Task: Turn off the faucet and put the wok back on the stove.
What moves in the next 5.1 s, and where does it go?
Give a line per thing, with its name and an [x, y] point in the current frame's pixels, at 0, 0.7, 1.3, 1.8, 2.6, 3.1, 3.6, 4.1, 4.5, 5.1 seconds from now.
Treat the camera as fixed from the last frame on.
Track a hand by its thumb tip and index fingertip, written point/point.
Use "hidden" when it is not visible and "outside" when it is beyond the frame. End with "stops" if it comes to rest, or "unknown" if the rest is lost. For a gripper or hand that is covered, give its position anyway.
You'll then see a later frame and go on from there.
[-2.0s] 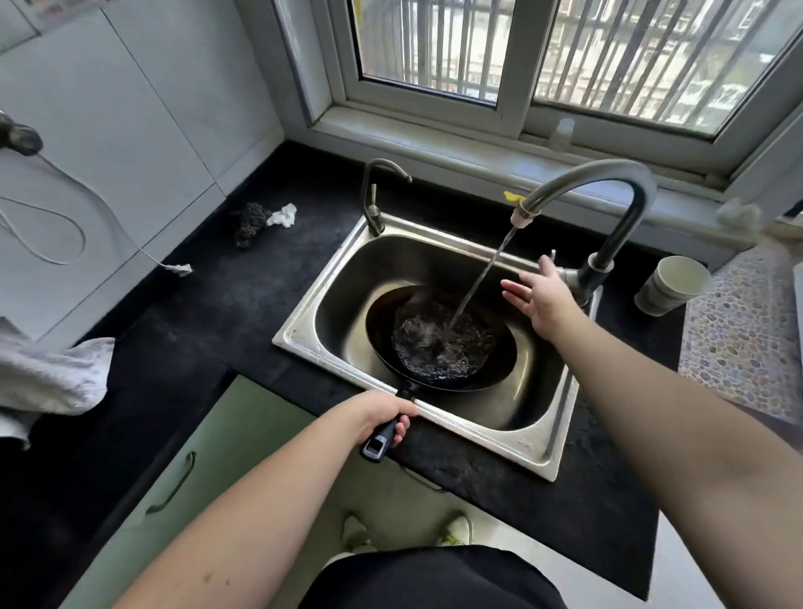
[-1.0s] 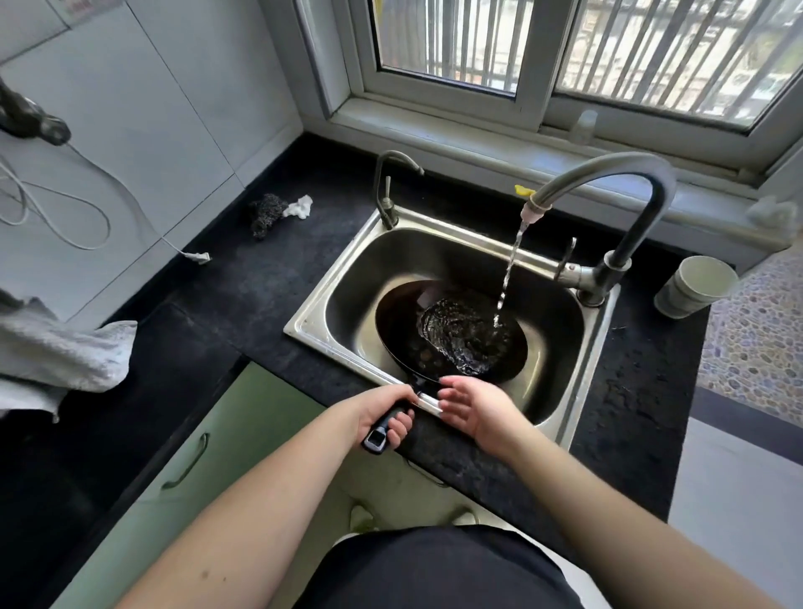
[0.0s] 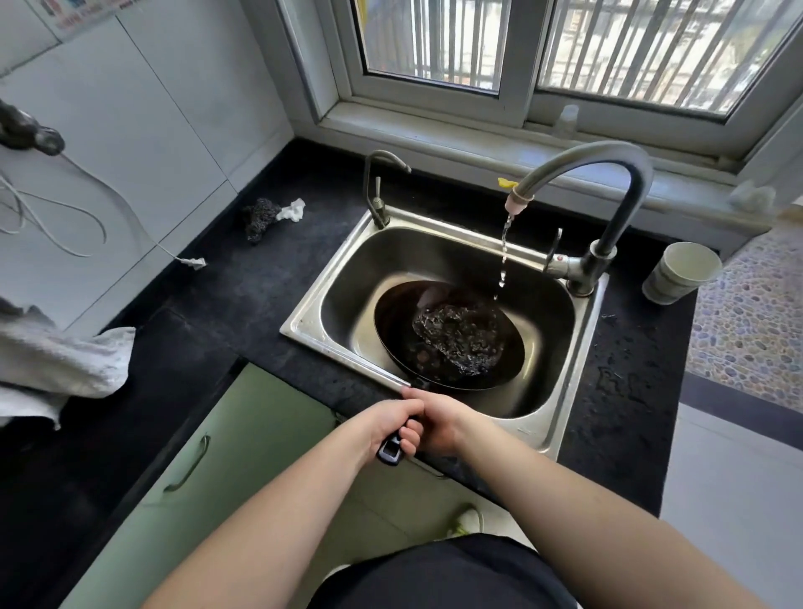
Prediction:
dark wok with black handle: [449, 335] [441, 337] [442, 335] [458, 323] [431, 324] [390, 322] [432, 320] [424, 309] [428, 300] [404, 307]
left hand: [425, 408]/[416, 415] [415, 425]/[403, 439] [407, 449]/[389, 450] [398, 456]/[386, 461] [383, 453]/[365, 458] [343, 462]/[327, 464] [357, 466]/[342, 468] [360, 449]/[347, 448] [364, 437]/[347, 437] [346, 447]/[327, 451]
right hand: [396, 392]/[389, 416] [393, 398]/[382, 418] [387, 408]/[382, 408] [387, 404]/[384, 407] [375, 401]/[380, 402] [337, 398]/[345, 408] [359, 406]/[363, 408] [357, 388]/[366, 391] [364, 383]/[366, 382] [344, 394]/[346, 391]

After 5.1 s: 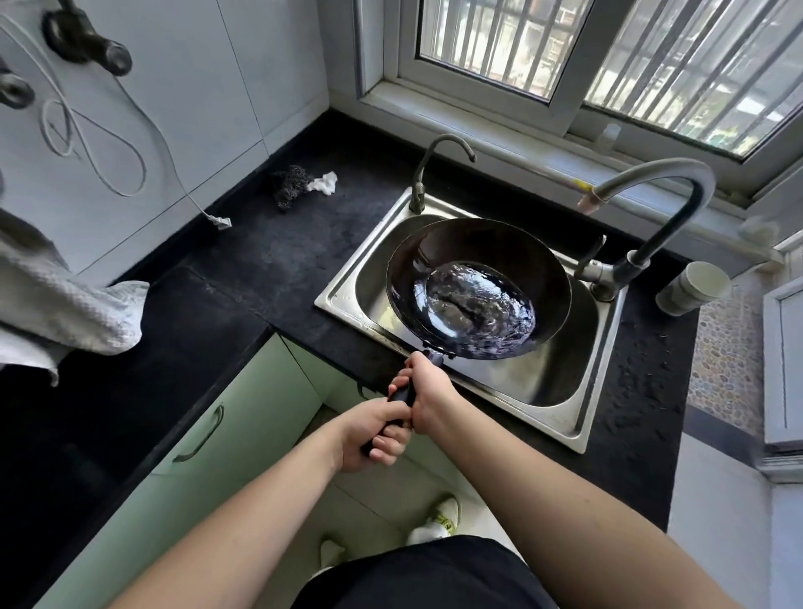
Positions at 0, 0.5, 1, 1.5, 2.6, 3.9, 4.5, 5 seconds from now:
dark wok with black handle: [478, 289] [483, 296] [471, 295] [469, 286] [467, 262] [495, 248] [496, 190] [518, 156]
left hand: [410, 420]/[398, 422] [417, 405]/[408, 401] [408, 405]/[404, 399] [404, 392]/[405, 389] [416, 402]/[409, 403] [418, 400]/[412, 401] [413, 437]/[419, 430] [417, 409]/[416, 410]
right hand: [401, 369]/[408, 366] [406, 358]/[417, 357] [397, 353]/[412, 358] [401, 331]/[419, 346] [400, 344]/[408, 350] [411, 348]/[420, 351] [398, 341]/[406, 350] [402, 334]/[407, 347]

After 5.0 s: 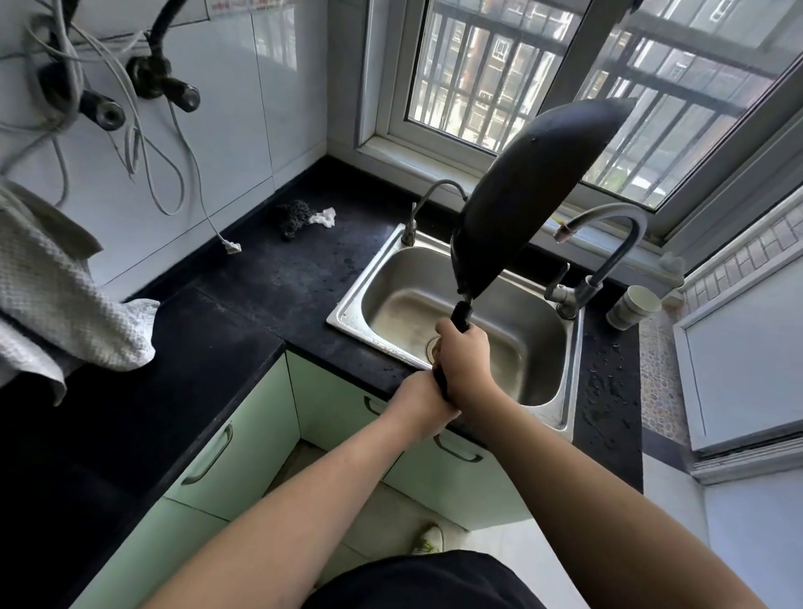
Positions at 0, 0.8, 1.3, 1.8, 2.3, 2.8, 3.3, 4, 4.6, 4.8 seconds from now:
dark wok with black handle: [532, 191] [584, 135] [538, 182] [522, 251] [525, 270] [524, 287] [480, 322] outside hidden hidden
left hand: [453, 394]/[450, 397] [446, 378]/[442, 390] [445, 383]/[451, 393] [474, 406]/[472, 412] [491, 421]/[492, 429] [476, 449]/[480, 458] [452, 538]/[446, 532] outside unknown
right hand: [439, 330]/[444, 341] [433, 315]/[439, 323] [443, 314]/[447, 326] [448, 344]/[453, 353] [460, 368]/[470, 369] [454, 390]/[465, 395] [418, 465]/[436, 471] outside unknown

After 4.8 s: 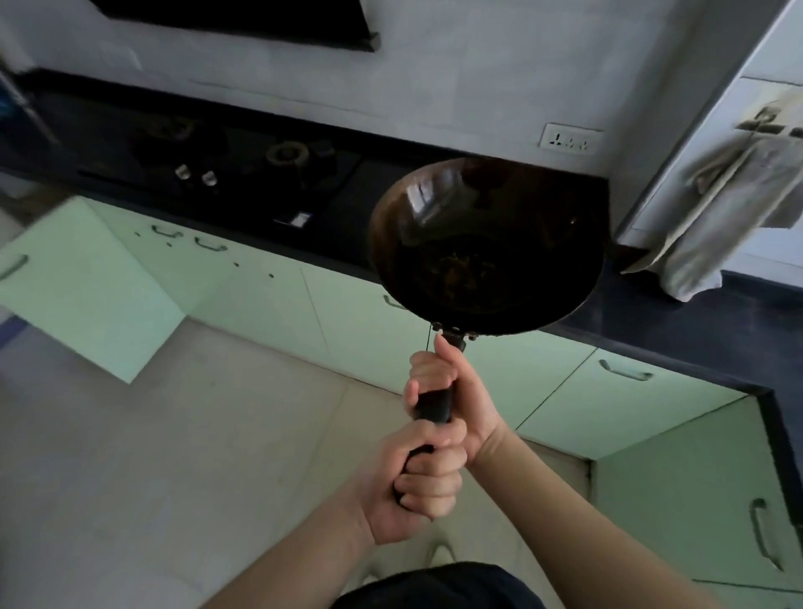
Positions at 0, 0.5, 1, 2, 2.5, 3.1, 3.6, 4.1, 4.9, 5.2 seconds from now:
dark wok with black handle: [489, 246] [382, 240] [77, 278] outside outside outside outside outside hidden hidden
left hand: [468, 441]/[430, 438] [433, 396]/[414, 412] [175, 411]/[167, 442] outside unknown

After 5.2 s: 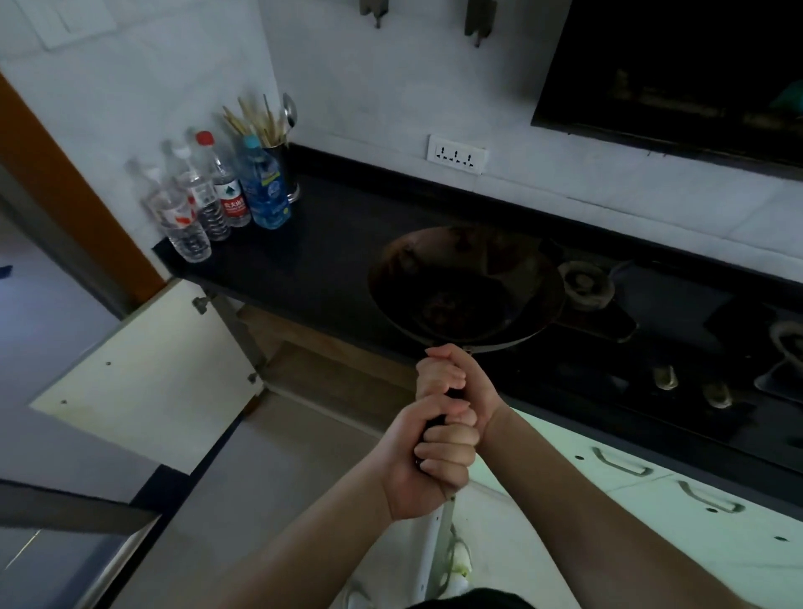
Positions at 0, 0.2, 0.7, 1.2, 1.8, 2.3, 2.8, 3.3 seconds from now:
dark wok with black handle: hidden hidden [487, 231] [487, 229] [491, 226] [483, 232] [470, 247] [478, 244]

